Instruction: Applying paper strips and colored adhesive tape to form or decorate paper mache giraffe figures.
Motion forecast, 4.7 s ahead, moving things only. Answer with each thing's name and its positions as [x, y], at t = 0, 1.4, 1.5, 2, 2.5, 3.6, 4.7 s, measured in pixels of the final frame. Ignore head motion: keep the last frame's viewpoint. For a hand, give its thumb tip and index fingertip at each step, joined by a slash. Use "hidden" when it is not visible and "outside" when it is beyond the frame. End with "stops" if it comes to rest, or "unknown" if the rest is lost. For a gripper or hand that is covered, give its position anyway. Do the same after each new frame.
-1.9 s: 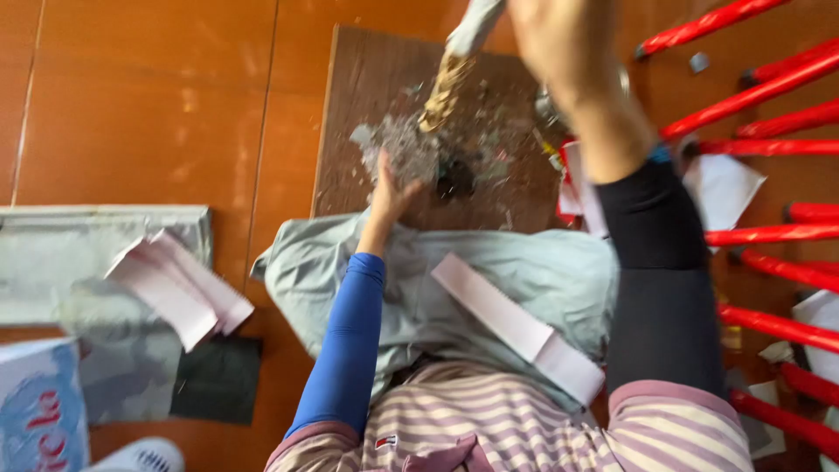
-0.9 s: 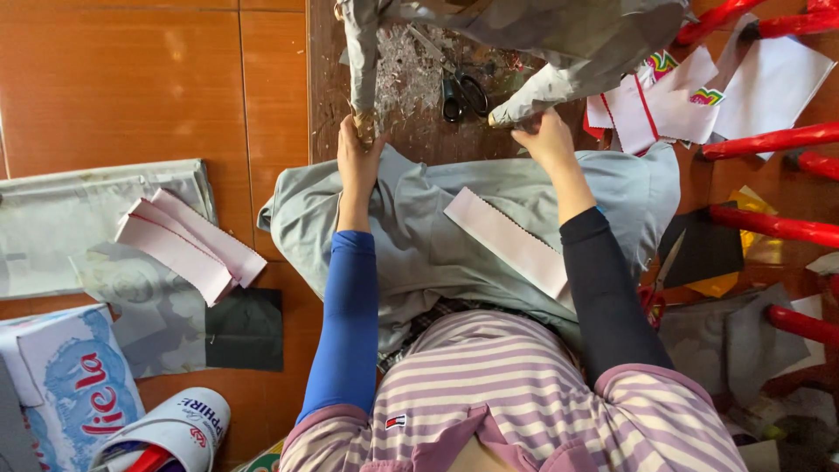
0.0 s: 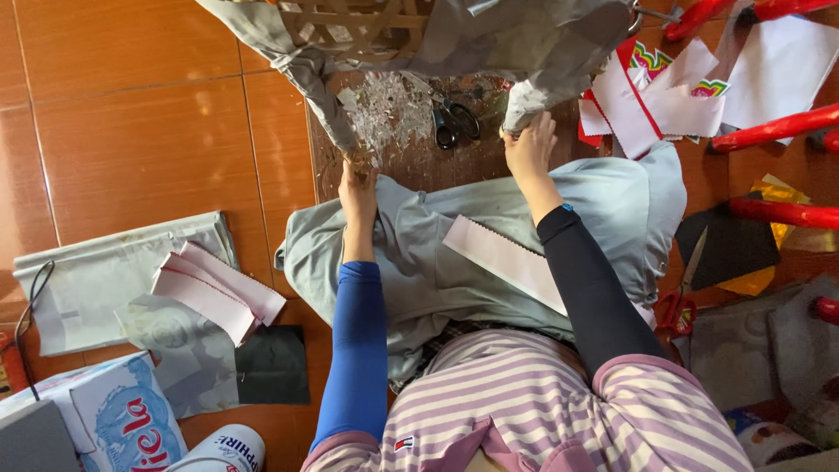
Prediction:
paper mache giraffe figure on a woven bamboo frame: [446, 33] [388, 23] [360, 52] [334, 117] [334, 117] [375, 106] [351, 156]
black paper sheet: [728, 249] [728, 249] [728, 249] [728, 249] [728, 249] [718, 292] [745, 332]
left hand: [375, 168]/[356, 153] [252, 193]/[204, 188] [307, 223]/[279, 210] [395, 343]/[388, 342] [402, 321]/[409, 307] [297, 199]/[329, 187] [335, 184]/[365, 170]
right hand: [505, 132]/[530, 105] [389, 139]/[401, 96] [374, 131]/[383, 100] [392, 312]/[379, 295] outside [696, 320]/[709, 331] [781, 367]/[779, 364]

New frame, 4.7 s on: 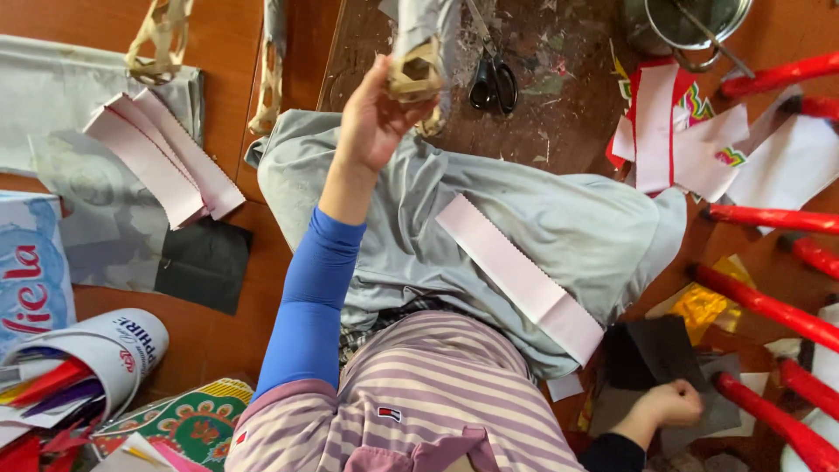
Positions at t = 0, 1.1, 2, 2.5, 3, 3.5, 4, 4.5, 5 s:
paper mache giraffe figure on a woven bamboo frame: [419, 26] [439, 66] stops
black paper sheet: [662, 349] [484, 198] [437, 274] [485, 292] [493, 234] [453, 200] [410, 182] [404, 148] [407, 150]
black paper sheet: [627, 357] [550, 180] [488, 228] [305, 108] [330, 50] stops
left hand: [375, 60]/[410, 59] [450, 190]/[446, 178] [450, 217]/[452, 209] [263, 113]/[262, 100] [432, 232]/[449, 220] [411, 207]/[376, 164] [373, 173]/[388, 165] [376, 164]/[389, 155] [415, 159]/[410, 148]
right hand: [676, 384]/[675, 381] [516, 235]/[532, 241] [475, 314]/[467, 307] [495, 276]/[485, 261] [526, 221]/[521, 208] [487, 215]/[500, 178] [463, 193]/[474, 151] [437, 171]/[443, 165] [434, 142]/[449, 146]

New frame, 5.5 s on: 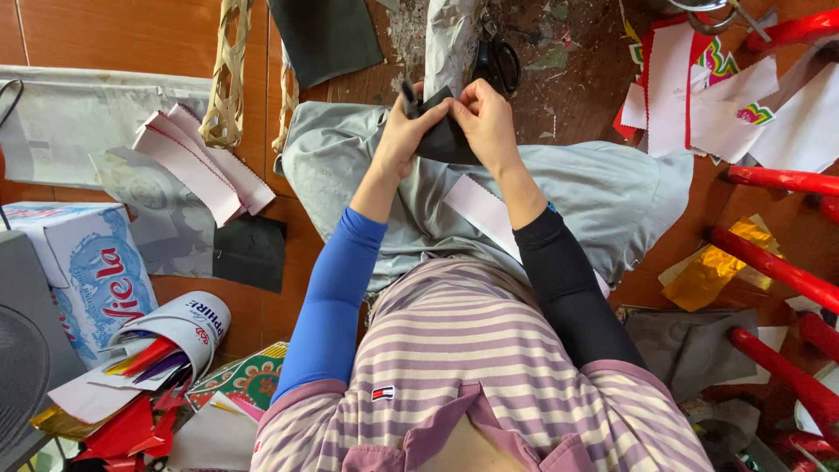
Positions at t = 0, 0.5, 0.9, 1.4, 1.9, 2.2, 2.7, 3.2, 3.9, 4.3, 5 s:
paper mache giraffe figure on a woven bamboo frame: [448, 39] [449, 41] [460, 38] [472, 29] [462, 31] [466, 28] [461, 32] [455, 23] outside outside outside
black paper sheet: [443, 131] [450, 136] [462, 133] [454, 125] [443, 127] [449, 127] [445, 127] [441, 122] [447, 123] stops
long red paper strip with pale pink back: [488, 216] [488, 216] [488, 216] [488, 216] [488, 216] [488, 216] [488, 216] [488, 216] [523, 244] [658, 187] [791, 90]
left hand: [444, 104]/[435, 85] [458, 105]/[437, 59] [460, 103]/[449, 70] [464, 91]/[463, 84] [431, 71]/[439, 73] [439, 64]/[419, 46] [442, 86]/[454, 90] [425, 78]/[449, 83] [423, 83]/[440, 103] [423, 87]/[439, 107] [424, 94]/[439, 111]
right hand: [449, 99]/[462, 106] [457, 94]/[461, 100] [441, 178]/[441, 153] [472, 101]/[471, 89] [437, 73]/[466, 44] [440, 74]/[452, 51] [428, 69]/[468, 34] [414, 22]/outside [488, 208]/[493, 206] [609, 110]/[615, 97] outside

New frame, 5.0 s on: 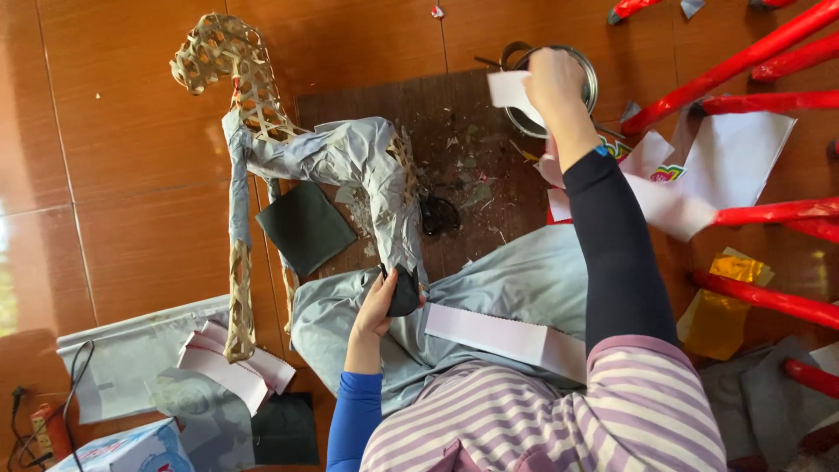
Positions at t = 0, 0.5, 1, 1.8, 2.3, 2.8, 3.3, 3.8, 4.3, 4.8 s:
paper mache giraffe figure on a woven bamboo frame: [334, 151] [333, 169] [379, 234] [379, 234] [379, 234] [379, 234] [389, 240] [389, 238] [382, 236] [385, 227]
long red paper strip with pale pink back: [636, 194] [611, 192] [468, 247] [483, 251] [491, 249] [491, 247] [486, 249] [480, 245] [456, 238] [361, 280]
left hand: [393, 267]/[409, 274] [396, 271]/[408, 277] [364, 257]/[374, 247] [383, 270]/[389, 273] [392, 275]/[394, 278] [397, 279]/[398, 269] [423, 275]/[422, 267] [432, 279]/[424, 267] [399, 269]/[405, 260] [335, 269]/[293, 270]
right hand: [522, 78]/[530, 75] [510, 133]/[512, 112] [460, 254]/[446, 236] [450, 280]/[448, 290] [437, 274]/[437, 268] [434, 275]/[434, 269] [437, 275]/[438, 268] [437, 270]/[436, 259] [404, 254]/[401, 264] [407, 255]/[402, 252]

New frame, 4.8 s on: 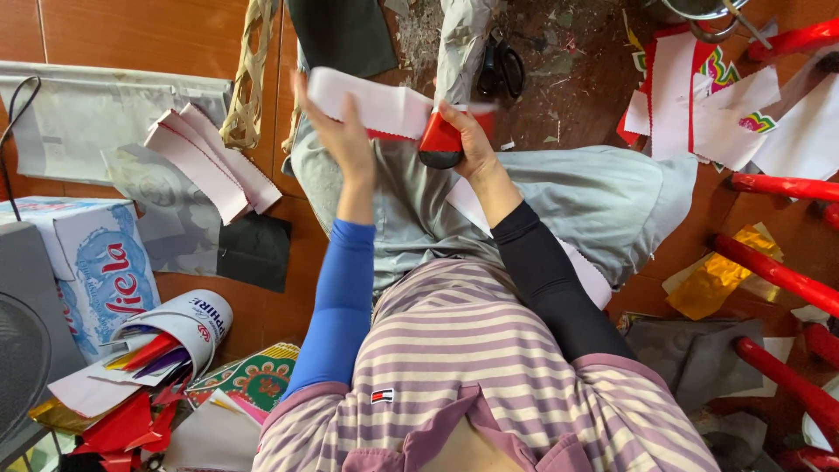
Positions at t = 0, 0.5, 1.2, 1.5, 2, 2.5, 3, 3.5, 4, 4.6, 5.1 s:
paper mache giraffe figure on a woven bamboo frame: [461, 39] [444, 33] [465, 30] [463, 31] [462, 18] outside outside outside outside outside outside
black paper sheet: [439, 159] [422, 163] [439, 165] [440, 163] [440, 160] [426, 169] [426, 171] [425, 172] [429, 179] stops
long red paper strip with pale pink back: [393, 111] [472, 118] [505, 105] [513, 98] [447, 124] [398, 73] [517, 90] [481, 97] [441, 112] [443, 75] [461, 84]
left hand: [349, 89]/[296, 71] [544, 117]/[591, 69] [463, 132]/[460, 109] [462, 129]/[460, 112] [452, 125]/[429, 81] [365, 19]/outside [460, 78]/[441, 27] [457, 104]/[422, 62] [460, 115]/[422, 55] [516, 58]/outside [459, 84]/[431, 39]
right hand: [443, 100]/[434, 95] [457, 117]/[479, 101] [476, 121]/[469, 131] [463, 111]/[463, 102] [439, 85]/[434, 88] [435, 92]/[464, 60] [473, 88]/[467, 89] [480, 94]/[475, 93] [444, 56]/[426, 68] [474, 75]/[497, 48] [497, 74]/[495, 71]

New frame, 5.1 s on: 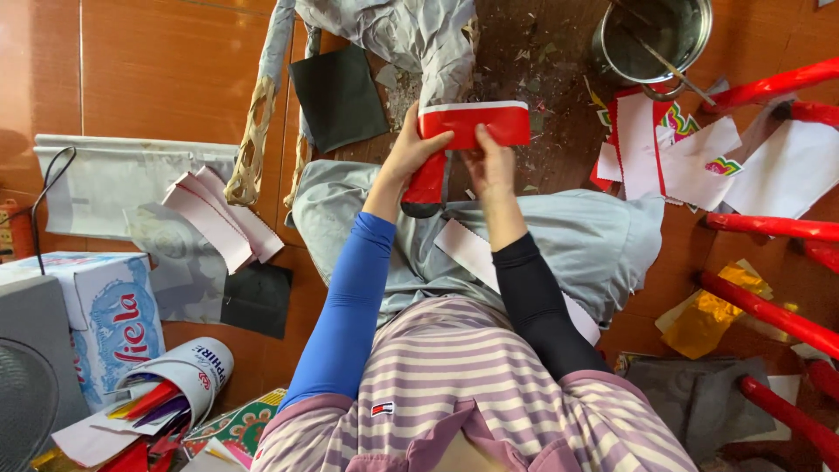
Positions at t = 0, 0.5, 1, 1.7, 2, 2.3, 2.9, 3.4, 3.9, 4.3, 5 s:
paper mache giraffe figure on a woven bamboo frame: [406, 29] [412, 27] [397, 18] [382, 11] [375, 13] [377, 21] [385, 19] [387, 17] [391, 19] [387, 21] [392, 16]
long red paper strip with pale pink back: [452, 131] [436, 145] [432, 161] [426, 161] [423, 167] [424, 163] [429, 150] [436, 148] [435, 150] [431, 145] [433, 141]
thin wooden glue brush: [671, 68] [671, 68] [671, 68] [688, 58] [638, 78] [600, 102] [447, 115] [433, 114] [525, 45] [641, 60] [649, 71]
left hand: [451, 130]/[426, 95] [453, 137]/[415, 97] [450, 124]/[403, 75] [421, 95]/[413, 65] [417, 103]/[414, 71] [413, 87]/[412, 71] [399, 78]/[408, 56] [423, 108]/[412, 59] [423, 105]/[412, 55] [399, 73]/[404, 45] [425, 107]/[401, 80]
right hand: [484, 123]/[483, 120] [449, 104]/[456, 99] [454, 81]/[433, 81] [671, 69]/[680, 73] [625, 125]/[634, 107] [587, 132]/[572, 136] [502, 139]/[492, 126] [486, 136]/[478, 122] [566, 109]/[560, 84] [610, 97]/[614, 85] [445, 74]/[454, 76]

